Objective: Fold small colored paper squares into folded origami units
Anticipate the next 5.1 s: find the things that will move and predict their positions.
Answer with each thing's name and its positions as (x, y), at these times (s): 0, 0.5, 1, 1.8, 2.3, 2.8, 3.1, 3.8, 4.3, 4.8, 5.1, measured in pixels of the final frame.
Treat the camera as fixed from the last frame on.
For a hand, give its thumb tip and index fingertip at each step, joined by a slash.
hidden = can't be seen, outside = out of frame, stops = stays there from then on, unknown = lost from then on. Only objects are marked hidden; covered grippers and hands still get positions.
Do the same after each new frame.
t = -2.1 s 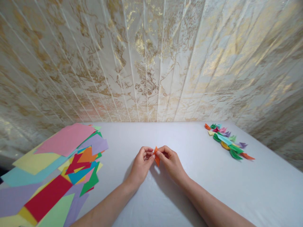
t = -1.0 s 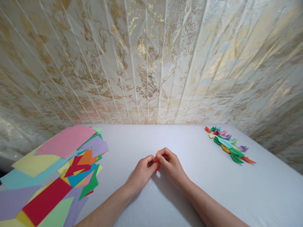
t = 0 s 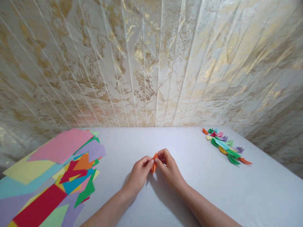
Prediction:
left hand: (156, 159)/(154, 169) (154, 158)/(154, 168) (153, 156)/(152, 167) (153, 157)/(152, 165) (154, 159)/(154, 165) (157, 162)/(156, 169) (159, 164)/(155, 170) (160, 168)/(155, 172) (160, 164)/(155, 170) (160, 161)/(157, 170) (158, 161)/(155, 174)
right hand: (156, 158)/(156, 158) (154, 158)/(156, 162) (153, 159)/(156, 162) (154, 162)/(156, 166) (153, 160)/(156, 166) (154, 158)/(159, 164) (154, 158)/(159, 164) (157, 154)/(162, 165) (155, 158)/(159, 164) (160, 151)/(164, 160) (162, 150)/(164, 159)

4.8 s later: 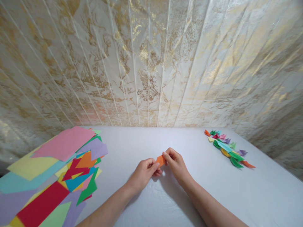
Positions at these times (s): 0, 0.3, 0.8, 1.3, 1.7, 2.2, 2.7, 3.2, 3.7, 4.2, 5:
small orange folded paper: (161, 161) (161, 159) (157, 164) (161, 160) (162, 158) (155, 163) (158, 161) (158, 159) (160, 167) (160, 163) (160, 163)
left hand: (162, 162)/(159, 170) (161, 161)/(157, 174) (163, 164)/(160, 173) (160, 162)/(159, 176) (160, 161)/(157, 170) (163, 163)/(158, 171) (162, 164)/(156, 170) (160, 163)/(157, 169) (155, 168)/(161, 168) (158, 174)/(165, 171) (157, 177)/(163, 171)
right hand: (163, 152)/(166, 160) (164, 151)/(167, 160) (159, 156)/(162, 163) (164, 151)/(166, 159) (165, 150)/(167, 158) (157, 158)/(160, 164) (165, 150)/(166, 157) (161, 153)/(164, 160) (163, 161)/(163, 164) (166, 161)/(164, 162) (163, 156)/(162, 157)

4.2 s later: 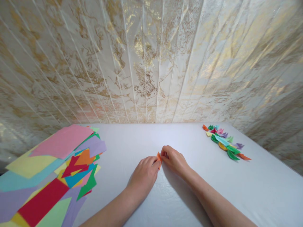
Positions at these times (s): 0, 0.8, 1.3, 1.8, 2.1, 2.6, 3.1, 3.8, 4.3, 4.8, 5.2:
left hand: (156, 169)/(163, 165) (155, 171)/(162, 166) (155, 172)/(160, 166) (156, 173)/(161, 164) (157, 174)/(161, 165) (153, 173)/(161, 168) (153, 172)/(160, 172) (153, 161)/(155, 161) (157, 160)/(154, 159) (154, 159)/(154, 160) (156, 162)/(156, 161)
right hand: (164, 156)/(163, 157) (161, 151)/(160, 152) (158, 157)/(160, 153) (160, 151)/(160, 152) (166, 162)/(160, 165) (167, 169)/(157, 170) (168, 169)/(159, 171) (165, 161)/(158, 155) (165, 161)/(161, 160) (165, 163)/(163, 163) (164, 163)/(162, 165)

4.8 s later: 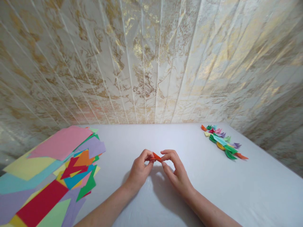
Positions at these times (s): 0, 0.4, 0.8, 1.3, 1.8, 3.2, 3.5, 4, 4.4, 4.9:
small orange folded paper: (157, 158) (158, 158) (158, 160) (158, 159) (158, 160) (160, 161) (159, 162) (160, 163) stops
left hand: (153, 160)/(153, 160) (156, 162)/(156, 161) (156, 162)/(154, 157) (162, 164)/(160, 163) (158, 161)/(157, 165) (155, 160)/(155, 160) (156, 162)/(155, 163) (160, 161)/(159, 163) (160, 160)/(158, 164) (159, 159)/(157, 165)
right hand: (164, 163)/(162, 163) (163, 163)/(161, 165) (162, 164)/(162, 166) (164, 163)/(162, 153) (159, 162)/(163, 170) (161, 161)/(165, 169) (159, 164)/(165, 170) (159, 163)/(165, 170) (160, 164)/(165, 171) (159, 164)/(163, 172)

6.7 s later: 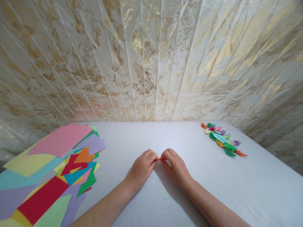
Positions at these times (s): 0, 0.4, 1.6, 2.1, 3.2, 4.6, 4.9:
small orange folded paper: (160, 160) (158, 165) (158, 167) (160, 166) (159, 162) (158, 159) (158, 158)
left hand: (155, 161)/(158, 164) (154, 165)/(156, 168) (154, 165)/(153, 168) (156, 177)/(160, 173) (157, 164)/(159, 166) (156, 161)/(159, 159) (157, 161)/(159, 159)

